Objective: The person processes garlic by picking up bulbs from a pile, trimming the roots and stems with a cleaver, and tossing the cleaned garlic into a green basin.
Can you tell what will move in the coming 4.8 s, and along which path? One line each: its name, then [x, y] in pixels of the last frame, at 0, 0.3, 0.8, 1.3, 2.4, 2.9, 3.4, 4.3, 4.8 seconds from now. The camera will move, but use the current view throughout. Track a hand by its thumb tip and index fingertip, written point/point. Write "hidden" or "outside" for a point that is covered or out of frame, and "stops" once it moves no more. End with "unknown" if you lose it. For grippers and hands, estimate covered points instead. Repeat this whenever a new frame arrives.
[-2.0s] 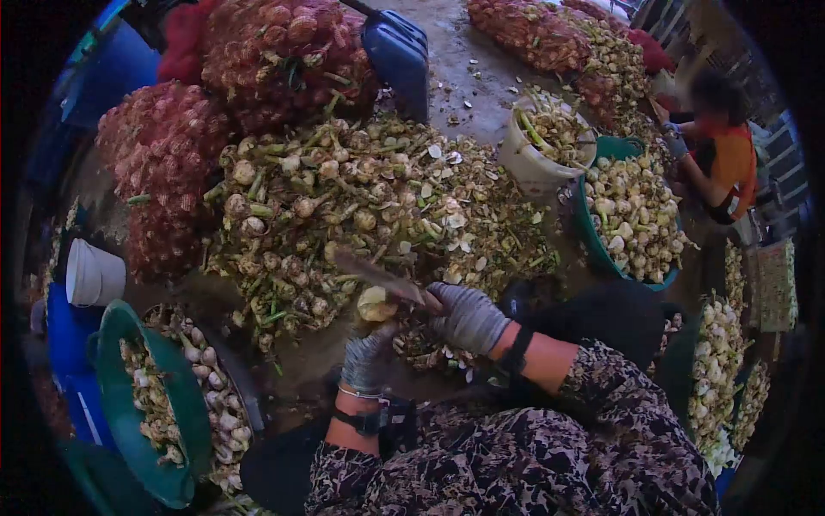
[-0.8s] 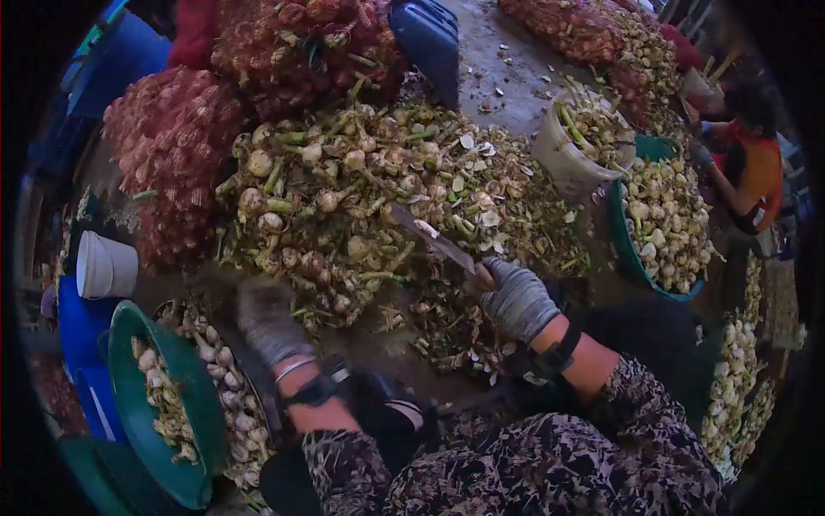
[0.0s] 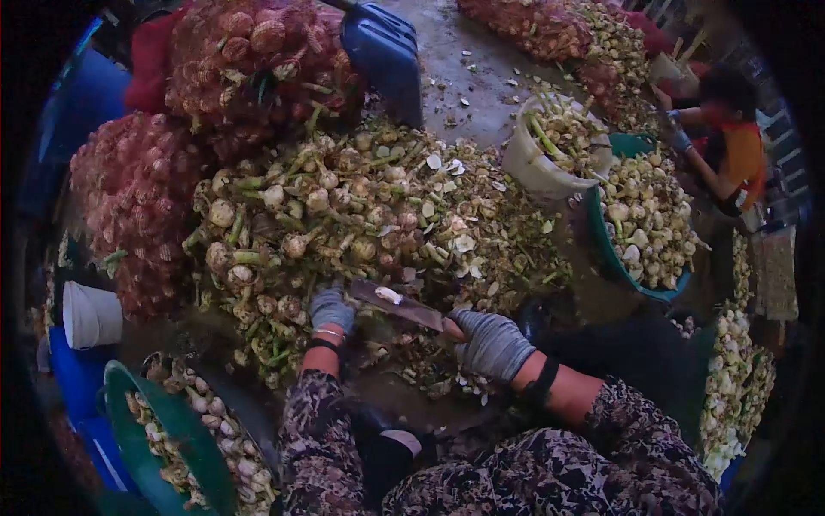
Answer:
steel cleaver: [402, 307] [406, 310] [384, 342] [436, 338] [393, 422] [433, 306] [419, 293] [408, 344] [410, 424]
large tan garlic bulb: hidden hidden [379, 352] [420, 385] [396, 362] [285, 402] hidden hidden hidden
garlic bulb with yellowish stem: hidden hidden hidden hidden hidden hidden [332, 321] [410, 387] [404, 377]
left hand: [350, 298]/[340, 286] [353, 319]/[354, 304] [401, 346]/[400, 332] [444, 388]/[427, 359] [373, 360]/[397, 348] [297, 411]/[288, 384] [335, 339]/[324, 334] [432, 393]/[419, 366] [403, 384]/[413, 368]
right hand: [450, 334]/[456, 324] [448, 337]/[454, 326] [439, 358]/[437, 339] [439, 371]/[442, 349] [468, 416]/[459, 399] [476, 327]/[482, 317] [452, 334]/[453, 317] [455, 386]/[454, 368] [480, 405]/[465, 396]

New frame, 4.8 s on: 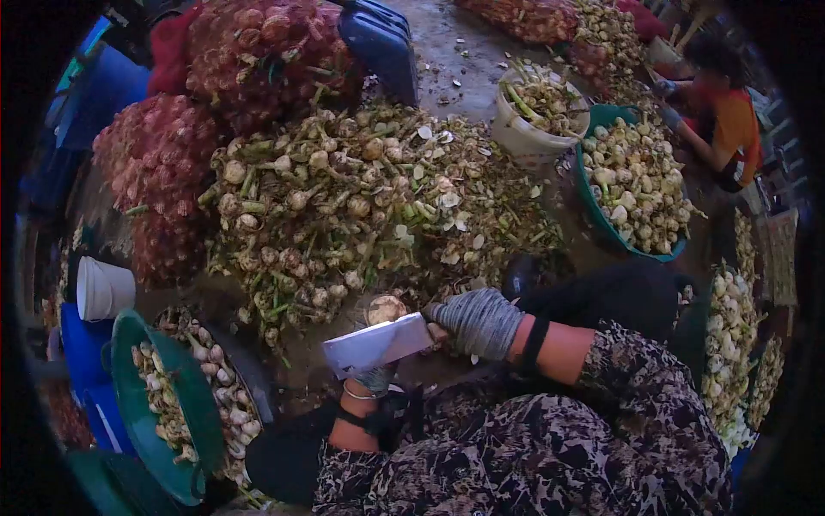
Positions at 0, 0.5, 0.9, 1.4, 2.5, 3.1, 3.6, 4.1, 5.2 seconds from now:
steel cleaver: [382, 343] [384, 244] [356, 309] [408, 251] [362, 292] [412, 211] [364, 318] [387, 284] [414, 226]
garlic bulb with yellowish stem: [385, 312] [402, 310] [386, 319] [155, 378] hidden hidden hidden hidden hidden
garlic bulb with dry stem: [353, 279] [353, 279] [353, 279] [353, 279] [388, 280] [373, 276] [370, 290] [373, 314] [166, 370]
left hand: [383, 318]/[395, 305] [419, 317]/[380, 274] [396, 313]/[398, 298] [187, 344]/[182, 323] [387, 288]/[389, 275] [384, 299]/[377, 274] [376, 303]/[382, 280] [388, 319]/[389, 296] [184, 371]/[175, 341]
right hand: [451, 327]/[436, 318] [406, 290]/[407, 287] [407, 327]/[391, 289] [426, 276]/[434, 271] [423, 290]/[426, 277] [408, 264]/[415, 264] [433, 316]/[420, 295] [449, 288]/[440, 273] [450, 252]/[456, 242]

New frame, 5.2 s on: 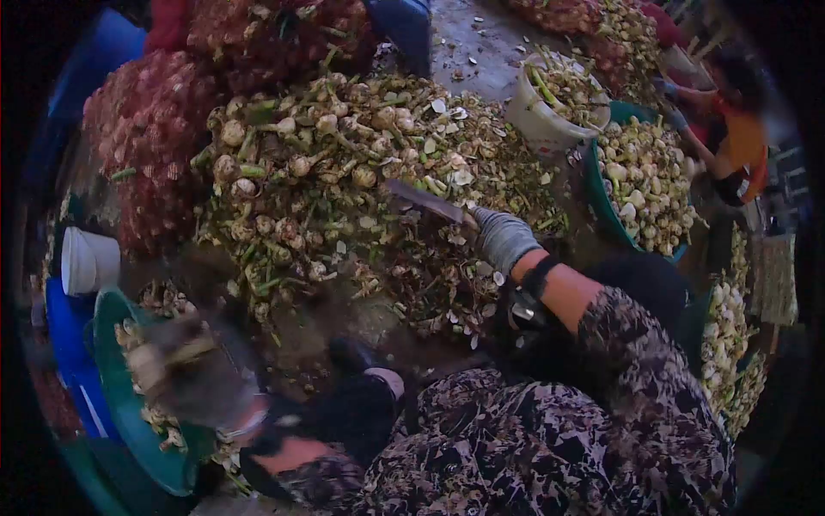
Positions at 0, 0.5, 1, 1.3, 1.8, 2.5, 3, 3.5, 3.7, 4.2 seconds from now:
steel cleaver: [431, 203] [457, 149] [588, 76] [598, 81] [586, 95] [498, 104] [400, 212] [451, 210] [427, 201] [389, 243]
white garlic bulb with stem: hidden hidden hidden hidden hidden [350, 270] [385, 261] [420, 263] [422, 266] [386, 273]
left hand: [174, 365]/[161, 328] [398, 266]/[390, 266] [390, 248]/[393, 251] [448, 129]/[454, 129] [430, 217]/[422, 207] [344, 260]/[331, 274] [372, 244]/[382, 246] [427, 270]/[424, 253] [442, 274]/[434, 247] [414, 284]/[410, 260]
right hand: [468, 232]/[473, 223] [460, 229]/[467, 220] [553, 129]/[545, 145] [558, 130]/[545, 144] [562, 146]/[549, 145] [476, 161]/[472, 173] [441, 235]/[442, 220] [473, 247]/[477, 234] [433, 252]/[440, 238] [446, 271]/[451, 256]

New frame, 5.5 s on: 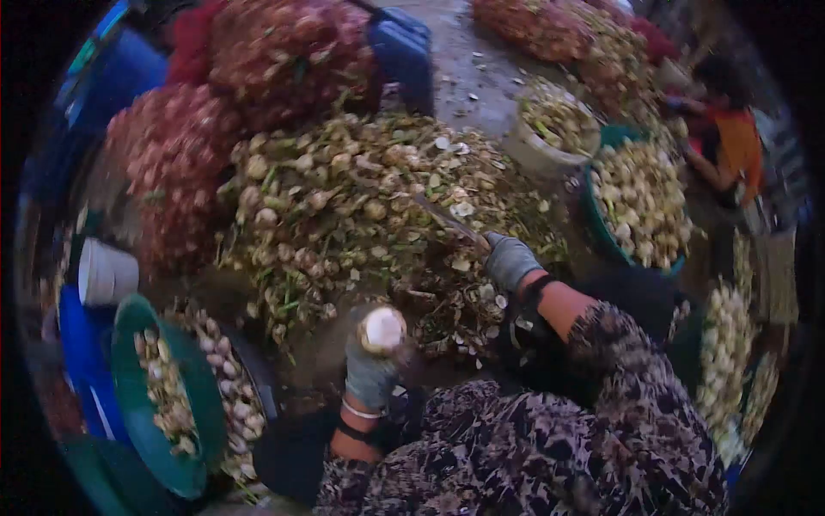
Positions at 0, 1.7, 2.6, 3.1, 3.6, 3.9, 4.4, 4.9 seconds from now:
steel cleaver: [450, 221] [438, 240] [434, 264] [393, 252] [435, 215] [409, 257] [377, 320] [385, 325]
brownish garlic bulb: hidden [397, 283] [397, 303] [408, 317] [406, 292] [390, 275] [393, 294] [394, 296]
left hand: [395, 333]/[381, 309] [391, 272]/[388, 265] [407, 306]/[398, 287] [413, 310]/[409, 300] [350, 283]/[368, 279] [396, 289]/[411, 270] [396, 301]/[405, 288] [399, 307]/[400, 291]
right hand: [480, 265]/[472, 245] [438, 267]/[444, 258] [463, 283]/[461, 274] [413, 296]/[417, 284] [429, 277]/[437, 265] [420, 298]/[427, 282] [445, 323]/[436, 304] [450, 324]/[440, 310]

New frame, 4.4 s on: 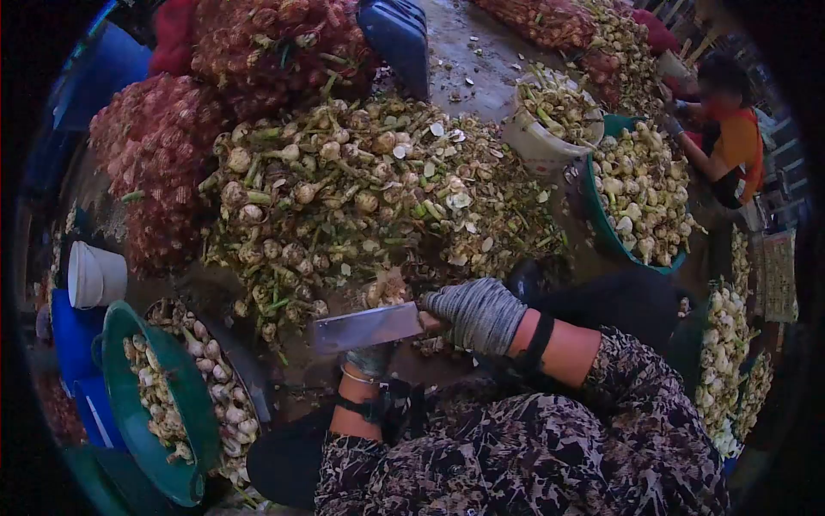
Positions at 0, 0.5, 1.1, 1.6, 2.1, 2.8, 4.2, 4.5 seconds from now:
steel cleaver: [371, 328] [380, 332] [399, 325] [386, 258] [385, 262] [356, 279] [376, 330] [371, 320]
brownish garlic bulb: [388, 295] [389, 296] [390, 306] [259, 332] hidden hidden hidden hidden
left hand: [391, 304]/[400, 288] [394, 308]/[394, 290] [394, 320]/[397, 307] [244, 340]/[258, 309] [242, 247]/[233, 240] [380, 292]/[380, 278] [398, 309]/[398, 291] [391, 303]/[387, 287]
right hand: [446, 330]/[435, 309] [450, 330]/[440, 315] [448, 305]/[442, 296] [428, 281]/[433, 271] [428, 282]/[429, 273] [422, 294]/[422, 275] [458, 321]/[442, 303] [455, 322]/[437, 301]

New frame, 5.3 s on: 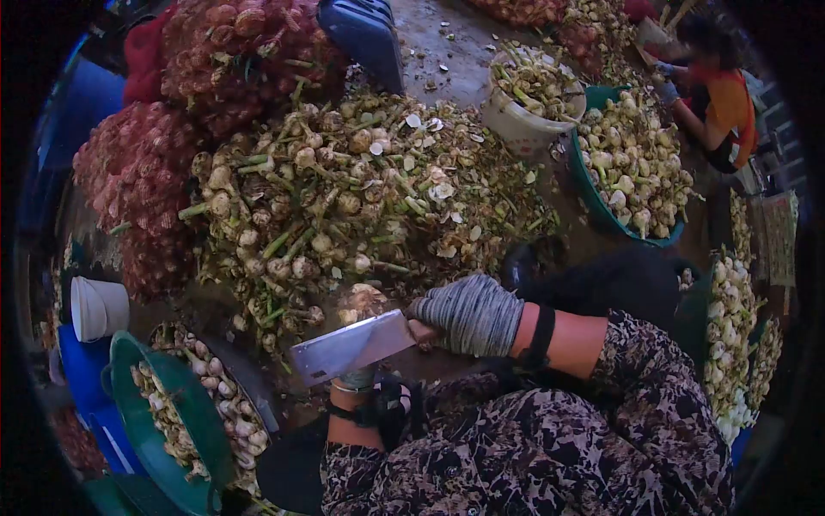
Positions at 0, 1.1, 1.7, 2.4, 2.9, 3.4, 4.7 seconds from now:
steel cleaver: [357, 346] [368, 273] [354, 365] [358, 270] [378, 241] [362, 262] [394, 229]
knobbly garlic bulb: [362, 306] [353, 334] [366, 313] [150, 447] hidden hidden hidden
garlic bulb with long green stem: [278, 268] [278, 268] [278, 268] [278, 268] [259, 267] [299, 284] [387, 301]
left hand: [394, 323]/[391, 300] [360, 332]/[360, 315] [387, 330]/[388, 323] [145, 441]/[133, 403] [272, 260]/[248, 260] [289, 268]/[294, 266] [404, 314]/[389, 276]
right hand: [428, 335]/[426, 319] [430, 291]/[422, 271] [421, 349]/[407, 327] [407, 292]/[405, 272] [414, 265]/[421, 252] [412, 284]/[407, 266] [406, 277]/[413, 289]

